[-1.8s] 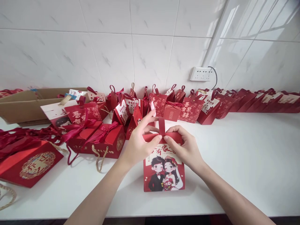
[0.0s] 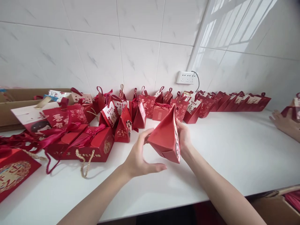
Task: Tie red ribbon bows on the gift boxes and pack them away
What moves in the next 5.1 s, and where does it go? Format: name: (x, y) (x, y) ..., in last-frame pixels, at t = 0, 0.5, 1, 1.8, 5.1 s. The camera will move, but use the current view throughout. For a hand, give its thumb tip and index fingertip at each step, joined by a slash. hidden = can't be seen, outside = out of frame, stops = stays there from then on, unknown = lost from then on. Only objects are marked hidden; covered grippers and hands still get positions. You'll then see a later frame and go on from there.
red gift box with cartoon bride and groom: (166, 139) (163, 141) (151, 130) (156, 129) hidden
left hand: (167, 165)/(155, 129) (155, 139)/(152, 131) (141, 128)/(138, 122) (149, 134)/(144, 123) unknown

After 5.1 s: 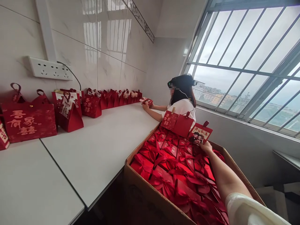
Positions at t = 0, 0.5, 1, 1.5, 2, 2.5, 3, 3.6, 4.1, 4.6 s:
right hand: (201, 136)/(202, 135) (200, 138)/(202, 138) (202, 136)/(200, 135) (34, 169)/(25, 177) outside outside unknown

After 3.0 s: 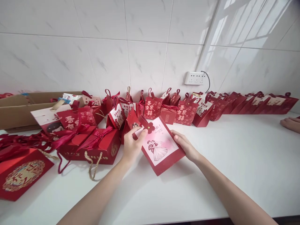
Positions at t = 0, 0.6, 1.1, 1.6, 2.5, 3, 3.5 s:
red gift box with pink wedding picture: (160, 146) (163, 164) (163, 166) (158, 173) (173, 143) (166, 142) (171, 142)
left hand: (147, 130)/(146, 132) (162, 145)/(157, 139) (153, 134)/(155, 129) (157, 134)/(156, 139) (170, 149)/(160, 124) (164, 141)/(156, 131) (171, 160)/(165, 145)
right hand: (170, 135)/(164, 138) (164, 143)/(161, 146) (166, 140)/(169, 151) (165, 150)/(170, 160) (175, 132)/(171, 133) (168, 134)/(162, 137) (173, 130)/(167, 135)

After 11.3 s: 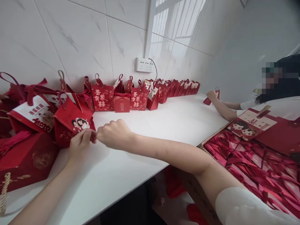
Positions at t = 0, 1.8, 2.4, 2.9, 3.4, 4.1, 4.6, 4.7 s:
red floral gift box with gold characters: (163, 94) (163, 92) (181, 96) (108, 118) (96, 137) (82, 155) (76, 175) (70, 166)
right hand: (104, 131)/(105, 135) (161, 101)/(163, 100) (181, 96)/(180, 97) (127, 123)/(127, 117) (112, 119)/(114, 115) (100, 137)/(108, 128) (95, 147)/(103, 135) (96, 148)/(98, 136)

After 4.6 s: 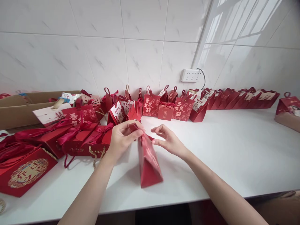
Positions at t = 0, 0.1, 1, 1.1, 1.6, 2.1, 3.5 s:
red floral gift box with gold characters: (150, 161) (143, 153) (155, 157) (154, 148) (161, 134) (163, 135) (155, 129)
left hand: (144, 130)/(141, 133) (143, 126)/(139, 129) (132, 118)/(141, 126) (131, 118)/(144, 125) (158, 143)/(148, 120) (161, 152)/(155, 130) (138, 126)/(144, 126)
right hand: (154, 143)/(156, 136) (157, 145)/(153, 135) (159, 133)/(155, 133) (161, 128)/(158, 129) (166, 124)/(162, 125) (167, 121)/(158, 125) (175, 120)/(173, 126)

